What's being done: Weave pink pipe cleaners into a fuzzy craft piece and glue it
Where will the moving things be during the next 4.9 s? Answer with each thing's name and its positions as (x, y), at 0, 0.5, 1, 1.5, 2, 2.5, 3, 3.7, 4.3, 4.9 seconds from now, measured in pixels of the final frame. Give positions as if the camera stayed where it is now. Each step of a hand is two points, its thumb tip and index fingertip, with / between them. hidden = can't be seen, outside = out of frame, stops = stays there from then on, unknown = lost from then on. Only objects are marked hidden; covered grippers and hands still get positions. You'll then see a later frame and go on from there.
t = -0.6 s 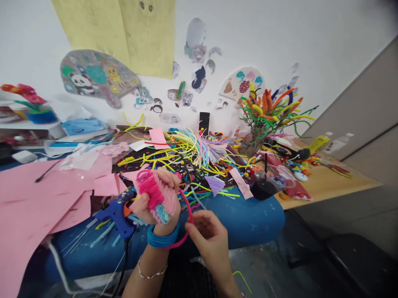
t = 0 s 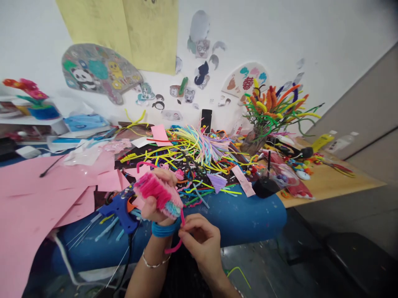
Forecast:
woven pink and blue fuzzy craft piece: (158, 195) (156, 190) (155, 179) (171, 168) (183, 200) (179, 197) (175, 197) stops
hot pink pipe cleaner: (183, 219) (181, 212) (180, 212) (193, 208) (234, 183) (209, 194) (194, 201) (181, 202) (143, 197) (162, 190)
left hand: (152, 198)/(169, 183) (150, 192)/(166, 179) (144, 172)/(166, 174) (162, 160)/(177, 165) (189, 204)/(188, 191) (168, 212)/(180, 187) (200, 213)/(206, 210) (175, 212)/(156, 237) (144, 200)/(135, 234) (166, 197)/(157, 229)
right hand: (180, 234)/(183, 231) (183, 224)/(183, 226) (182, 218)/(180, 229) (197, 218)/(192, 230) (249, 202)/(240, 211) (220, 213)/(214, 220) (210, 226)/(203, 238) (196, 261)/(195, 273) (212, 205)/(212, 195) (183, 235)/(179, 244)

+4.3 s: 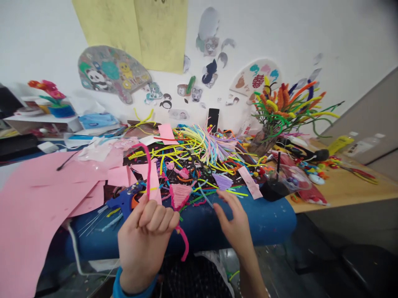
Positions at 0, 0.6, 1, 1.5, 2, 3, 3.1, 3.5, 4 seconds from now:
hot pink pipe cleaner: (148, 192) (167, 186) (161, 186) (126, 181) (123, 189) (147, 192) (131, 195) (124, 192) (142, 189)
left hand: (150, 196)/(140, 227) (171, 194)/(161, 224) (161, 190)/(156, 222) (128, 190)/(128, 218) (140, 190)/(143, 213) (147, 198)/(138, 227) (129, 197)/(126, 225) (129, 197)/(125, 223) (145, 192)/(140, 220)
right hand: (216, 205)/(216, 194) (187, 232)/(182, 240) (190, 235)/(187, 245) (206, 197)/(206, 188) (182, 218)/(175, 218) (176, 237)/(178, 248) (180, 250)/(179, 259) (207, 194)/(208, 189) (177, 222)/(173, 227)

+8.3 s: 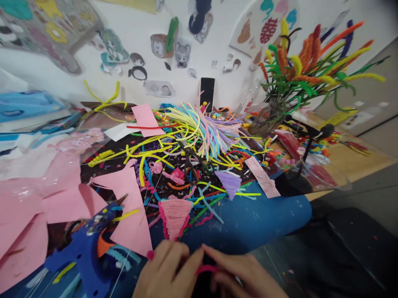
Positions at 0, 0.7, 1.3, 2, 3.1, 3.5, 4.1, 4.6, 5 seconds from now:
woven pink and blue fuzzy craft piece: (175, 217) (180, 245) (183, 264) (191, 277) (167, 236) (169, 267) (169, 276) (169, 275) (160, 240)
hot pink pipe cleaner: (207, 269) (204, 248) (209, 255) (219, 262) (216, 242) (212, 250) (201, 248) (198, 253) (195, 255)
left hand: (187, 252)/(195, 234) (162, 245)/(174, 224) (172, 268)/(177, 255) outside/(182, 275) (171, 248)/(172, 254) (161, 268)/(164, 267) (176, 278)/(161, 275) (173, 271)/(158, 275) (166, 243)/(164, 257)
right hand: (213, 273)/(198, 249) (211, 238)/(201, 251) (216, 257)/(203, 256) (201, 275)/(203, 282) (222, 243)/(218, 248) (196, 258)/(196, 265) (181, 261)/(183, 270) (179, 271)/(182, 271) (194, 244)/(194, 253)

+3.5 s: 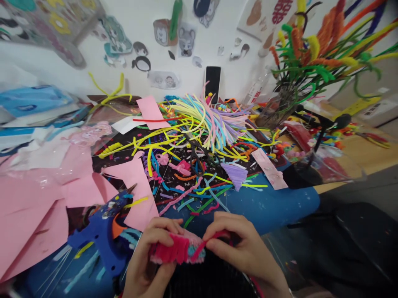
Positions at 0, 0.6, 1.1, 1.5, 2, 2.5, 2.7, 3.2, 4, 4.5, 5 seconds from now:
woven pink and blue fuzzy craft piece: (178, 248) (178, 256) (178, 255) (168, 225) (171, 251) (174, 223) (169, 235) stops
hot pink pipe cleaner: (219, 235) (208, 233) (205, 237) (202, 239) (197, 244) (186, 242) (189, 238) (208, 285) (204, 276) (205, 270) (212, 267)
left hand: (171, 249)/(174, 248) (185, 257)/(171, 255) (182, 252)/(168, 255) (174, 228)/(173, 240) (190, 241)/(196, 249) (181, 237)/(183, 249) (183, 234)/(192, 242) (205, 293)/(211, 284) (197, 276)/(204, 273) (203, 262)/(204, 273) (210, 268)/(214, 277)
right hand: (203, 241)/(203, 247) (189, 243)/(191, 251) (188, 252)/(190, 252) (202, 229)/(201, 237) (200, 237)/(194, 245) (199, 245)/(188, 242) (200, 246)/(193, 239) (211, 274)/(205, 284) (208, 272)/(203, 280) (209, 280)/(204, 285) (223, 269)/(220, 284)

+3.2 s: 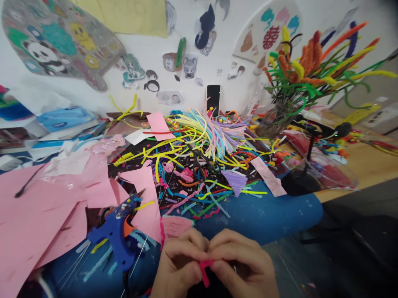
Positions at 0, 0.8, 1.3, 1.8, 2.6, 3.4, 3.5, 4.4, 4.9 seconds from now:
hot pink pipe cleaner: (205, 267) (202, 264) (204, 261) (210, 259) (213, 256) (226, 276) (227, 274) (228, 268) (235, 269)
left hand: (201, 270)/(206, 264) (196, 261)/(202, 261) (202, 255)/(203, 264) (208, 260)/(212, 267) (212, 254)/(210, 264) (213, 280)/(216, 289) (217, 278)/(218, 290) (227, 270)/(233, 288) (242, 272)/(237, 279)
right hand: (208, 260)/(202, 266) (206, 264)/(201, 265) (208, 271)/(202, 271) (220, 262)/(216, 271) (224, 265)/(217, 267) (217, 283)/(223, 280) (218, 284)/(222, 276) (229, 268)/(226, 266) (235, 258)/(231, 255)

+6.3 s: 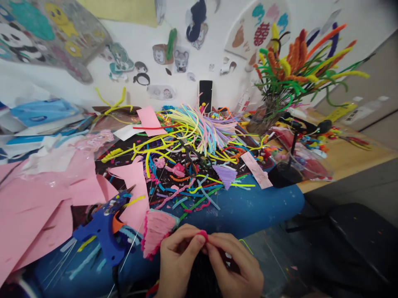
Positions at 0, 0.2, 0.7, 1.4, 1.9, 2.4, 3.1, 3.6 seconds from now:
hot pink pipe cleaner: (203, 237) (203, 241) (206, 247) (205, 241) (208, 259) (209, 270) (213, 253) (213, 261)
left hand: (204, 236)/(207, 242) (204, 238)/(206, 243) (208, 249)/(211, 248) (208, 241)/(208, 253) (213, 257)/(208, 271) (210, 269)/(208, 282) (204, 261)/(212, 264) (209, 263)/(212, 259)
right hand: (209, 245)/(205, 243) (209, 249)/(204, 250) (212, 251)/(210, 255) (213, 252)/(208, 255) (218, 265)/(213, 270) (211, 271)/(203, 269) (217, 256)/(214, 259) (218, 260)/(213, 262)

